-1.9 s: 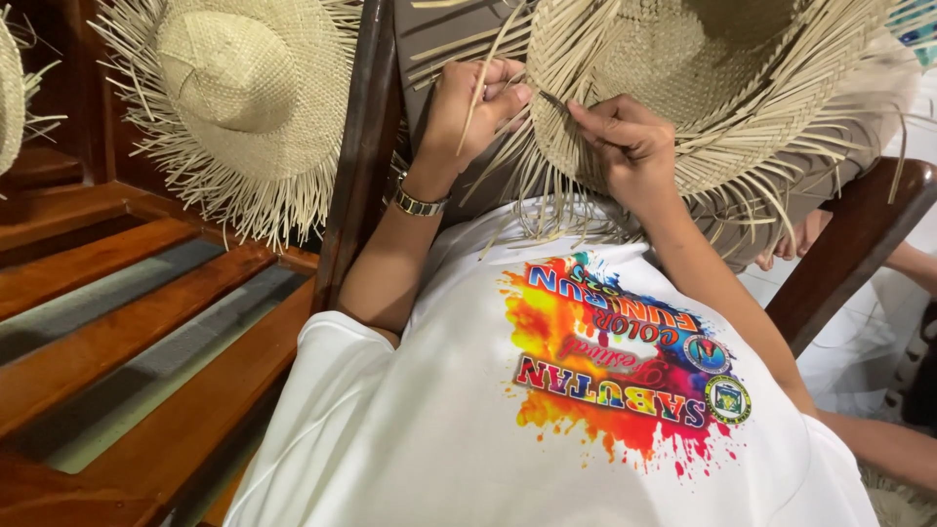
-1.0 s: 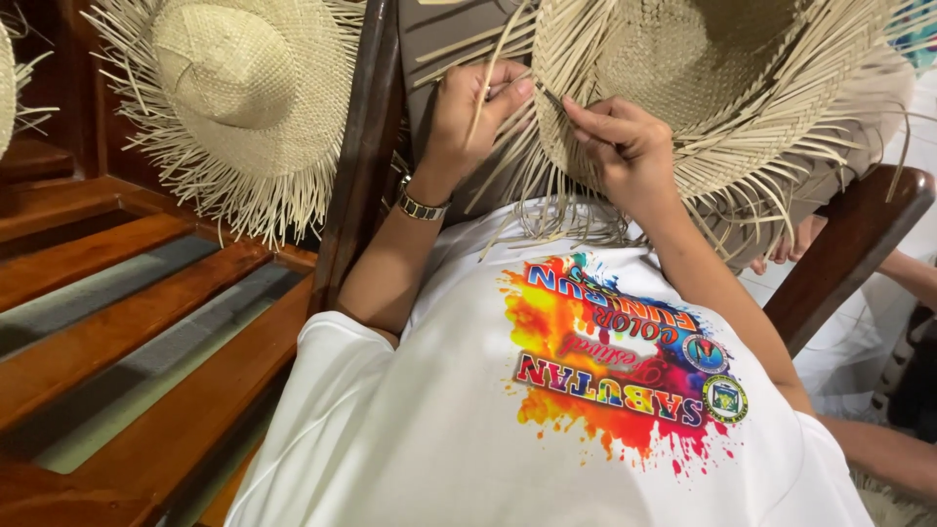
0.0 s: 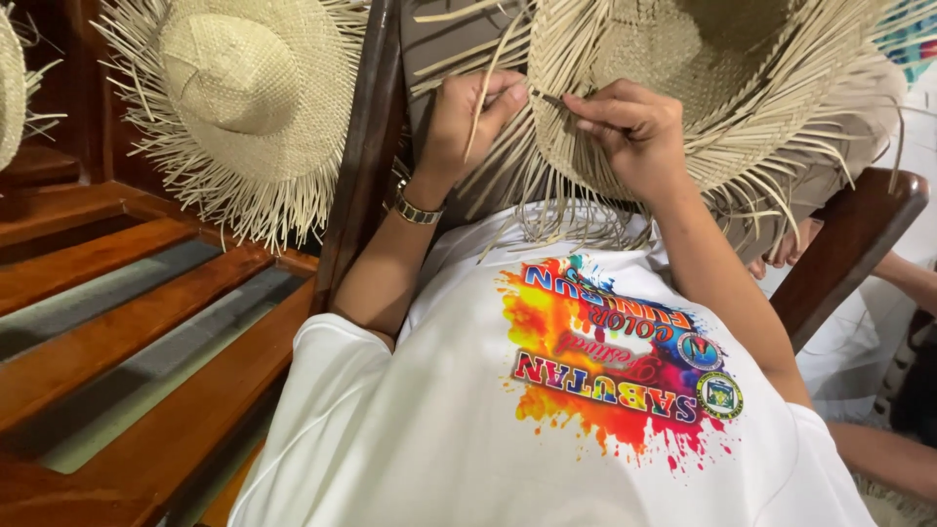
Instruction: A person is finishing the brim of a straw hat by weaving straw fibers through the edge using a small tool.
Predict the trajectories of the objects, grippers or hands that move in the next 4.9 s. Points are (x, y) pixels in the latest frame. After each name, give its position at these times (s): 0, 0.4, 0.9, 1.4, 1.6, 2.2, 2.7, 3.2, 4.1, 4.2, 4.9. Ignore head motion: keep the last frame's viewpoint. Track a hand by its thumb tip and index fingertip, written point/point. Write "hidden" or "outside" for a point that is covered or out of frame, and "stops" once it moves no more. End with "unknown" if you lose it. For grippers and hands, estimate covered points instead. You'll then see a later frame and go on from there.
fringed straw hat with unfinished brim: (688, 64) (689, 64) (689, 63) (692, 63) (702, 64) (694, 64) (722, 63) (699, 54) stops
small metal weaving tool: (556, 101) (559, 98) (559, 99) (574, 123) (577, 124) (578, 122) (576, 119) (573, 110) (573, 106) stops
left hand: (527, 86)/(512, 114) (532, 80)/(514, 116) (532, 88)/(531, 88) (533, 93)/(531, 104) (534, 94)/(535, 94) (537, 98)/(534, 89) (532, 89)/(532, 91) (524, 80)/(525, 90) (533, 78)/(528, 77) (539, 74)/(532, 75) (546, 57)/(538, 61)
right hand: (573, 114)/(568, 102) (577, 112)/(570, 104) (560, 109)/(561, 104) (596, 23)/(583, 30) (577, 23)/(583, 35) (570, 26)/(573, 38) (629, 46)/(639, 45) (576, 119)/(579, 117) stops

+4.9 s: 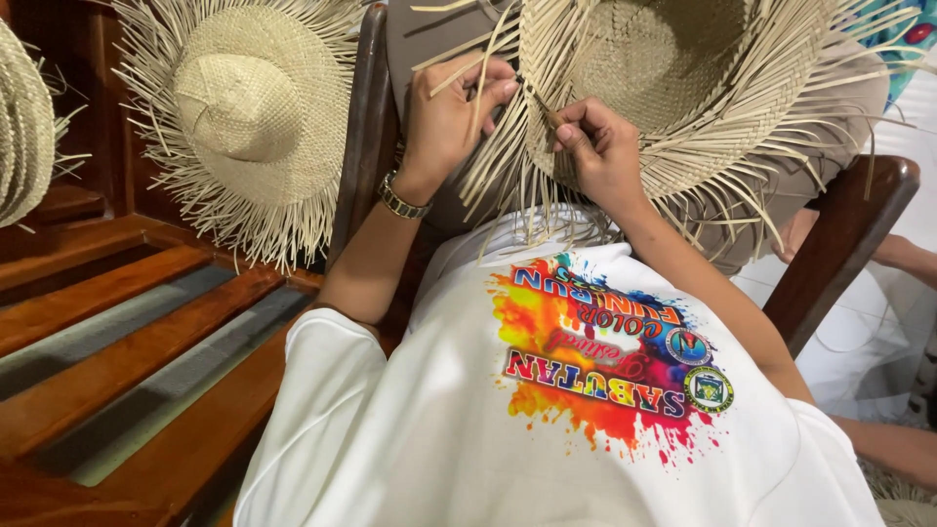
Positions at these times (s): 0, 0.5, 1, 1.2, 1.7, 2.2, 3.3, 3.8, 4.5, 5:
small metal weaving tool: (549, 114) (550, 116) (552, 117) (553, 116) (552, 115) (549, 114) (574, 126) (583, 138) (595, 152) (578, 160)
left hand: (516, 74)/(510, 78) (501, 77)/(523, 69) (491, 82)/(530, 76) (522, 78)/(508, 77) (499, 72)/(496, 70) (526, 101)/(520, 94) (519, 93)/(520, 82) (519, 92)/(519, 81) (527, 87)/(524, 85) (523, 90)/(523, 102)
right hand: (556, 124)/(556, 130) (556, 124)/(558, 133) (557, 126)/(560, 135) (560, 124)/(561, 135) (559, 123)/(559, 129) (562, 124)/(549, 113) (643, 181)/(596, 137) (644, 194)/(602, 146) (605, 169)/(597, 157) (567, 174)/(575, 167)

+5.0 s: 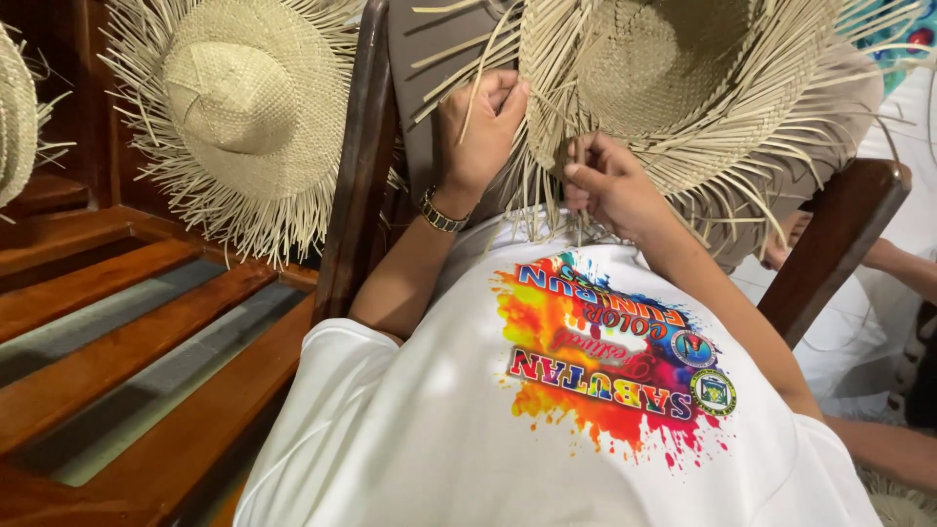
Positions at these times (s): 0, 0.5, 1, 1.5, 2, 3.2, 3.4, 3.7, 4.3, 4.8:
small metal weaving tool: (580, 155) (627, 139) (638, 101) (591, 90) (543, 106) (544, 108) (542, 106) (538, 104) stops
left hand: (526, 83)/(526, 95) (525, 88)/(519, 69) (523, 98)/(517, 79) (530, 99)/(517, 106) (526, 94)/(523, 101) (522, 100)/(512, 84) (523, 101)/(514, 86) (523, 100)/(516, 87) (509, 97)/(512, 96) (512, 102)/(509, 97)
right hand: (568, 169)/(576, 162) (612, 152)/(639, 159) (601, 103)/(599, 103) (544, 98)/(556, 109) (579, 144)/(557, 110) (575, 142)/(554, 114) (573, 144)/(551, 112) (569, 144)/(547, 110) (560, 137)/(540, 113) (551, 127)/(535, 95)

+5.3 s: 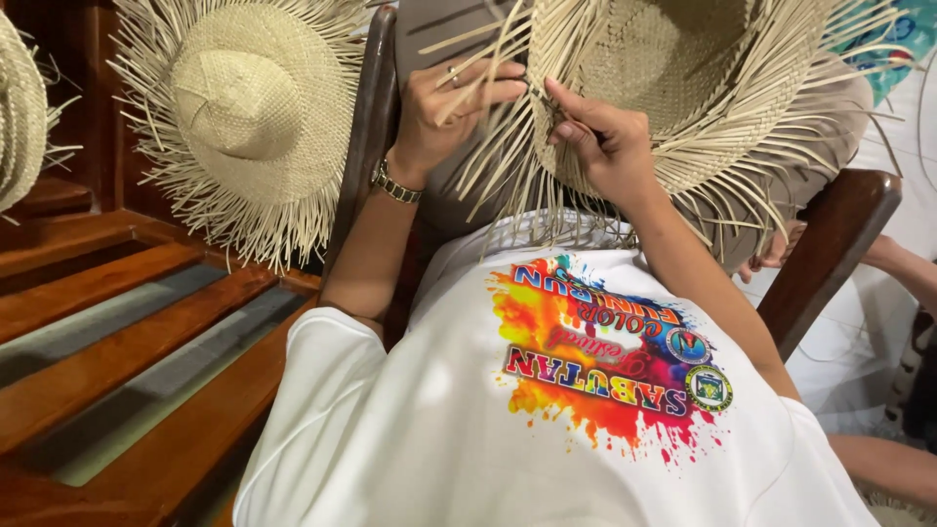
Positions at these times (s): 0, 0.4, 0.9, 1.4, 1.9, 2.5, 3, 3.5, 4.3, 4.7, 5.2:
small metal weaving tool: (553, 107) (553, 108) (555, 107) (554, 108) (556, 111) (555, 122) (554, 112) (555, 112) (566, 118) (587, 143) (599, 150)
left hand: (506, 88)/(519, 82) (510, 115)/(508, 110) (509, 83)/(509, 86) (518, 74)/(516, 75) (516, 77)/(528, 60) (516, 83)/(509, 66) (502, 107)/(498, 107) (533, 94)/(526, 84) (534, 103)/(536, 102) (530, 97)/(521, 82) (531, 95)/(528, 81)
right hand: (557, 123)/(552, 88) (551, 121)/(553, 74) (558, 120)/(561, 69) (557, 121)/(559, 71) (557, 117)/(561, 69) (545, 127)/(557, 121) (552, 121)/(559, 108) (556, 128)/(557, 111) (584, 147)/(580, 128) (603, 170)/(604, 150) (613, 177)/(614, 157)

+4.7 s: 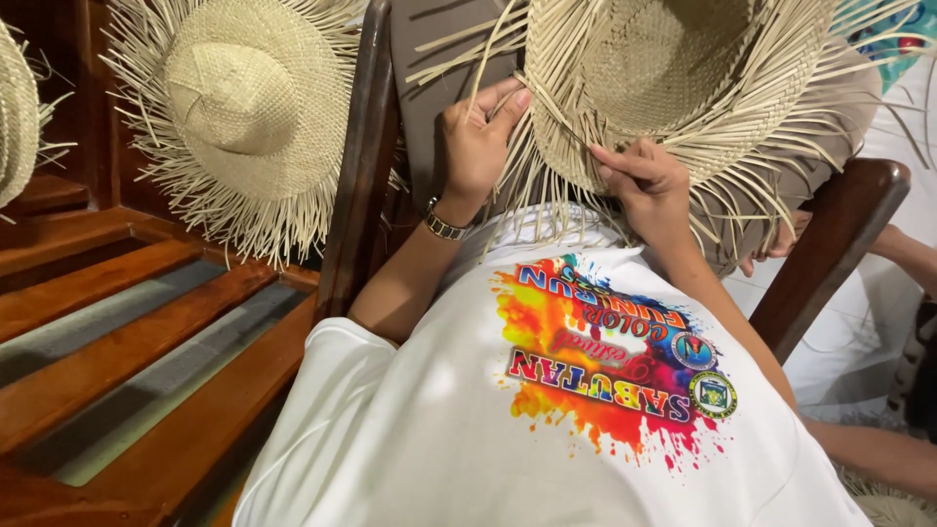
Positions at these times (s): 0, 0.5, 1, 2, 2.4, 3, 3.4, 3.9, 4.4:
small metal weaving tool: (584, 142) (597, 149) (595, 136) (649, 104) (641, 115) (562, 115) (560, 116) (555, 114) (550, 111)
left hand: (526, 96)/(518, 80) (527, 94)/(524, 79) (530, 81)/(535, 95) (531, 96)/(524, 83) (530, 90)/(525, 67) (528, 106)/(525, 75) stops
right hand: (601, 169)/(602, 149) (612, 176)/(612, 156) (603, 173)/(607, 143) (635, 132)/(632, 106) (637, 131)/(640, 128) (584, 145)/(570, 124) (591, 150)/(567, 124) (575, 143)/(566, 124) (566, 142)/(560, 119)

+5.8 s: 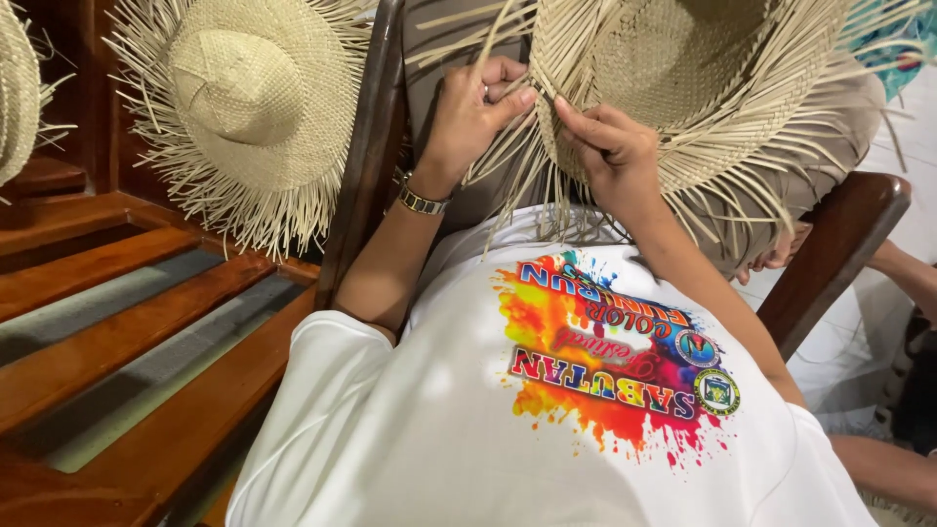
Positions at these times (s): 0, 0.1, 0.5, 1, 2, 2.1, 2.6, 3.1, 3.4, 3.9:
small metal weaving tool: (552, 97) (553, 98) (548, 97) (556, 95) (559, 90) (559, 89) (557, 88) (557, 91) (562, 101) (568, 110)
left hand: (538, 94)/(532, 75) (539, 95)/(533, 85) (535, 101)/(531, 89) (521, 82)/(533, 87) (529, 71)/(520, 78) (529, 71)/(520, 78) (530, 67)/(521, 77) (512, 67)/(537, 65) (514, 77)/(539, 58) (512, 80)/(535, 61)
right hand: (569, 131)/(559, 106) (578, 133)/(560, 110) (576, 118)/(556, 102) (563, 125)/(562, 100) (570, 118)/(569, 91) (569, 118)/(568, 90) (568, 118)/(565, 89) (564, 118)/(559, 96) (561, 118)/(559, 96) (560, 112)/(567, 100)

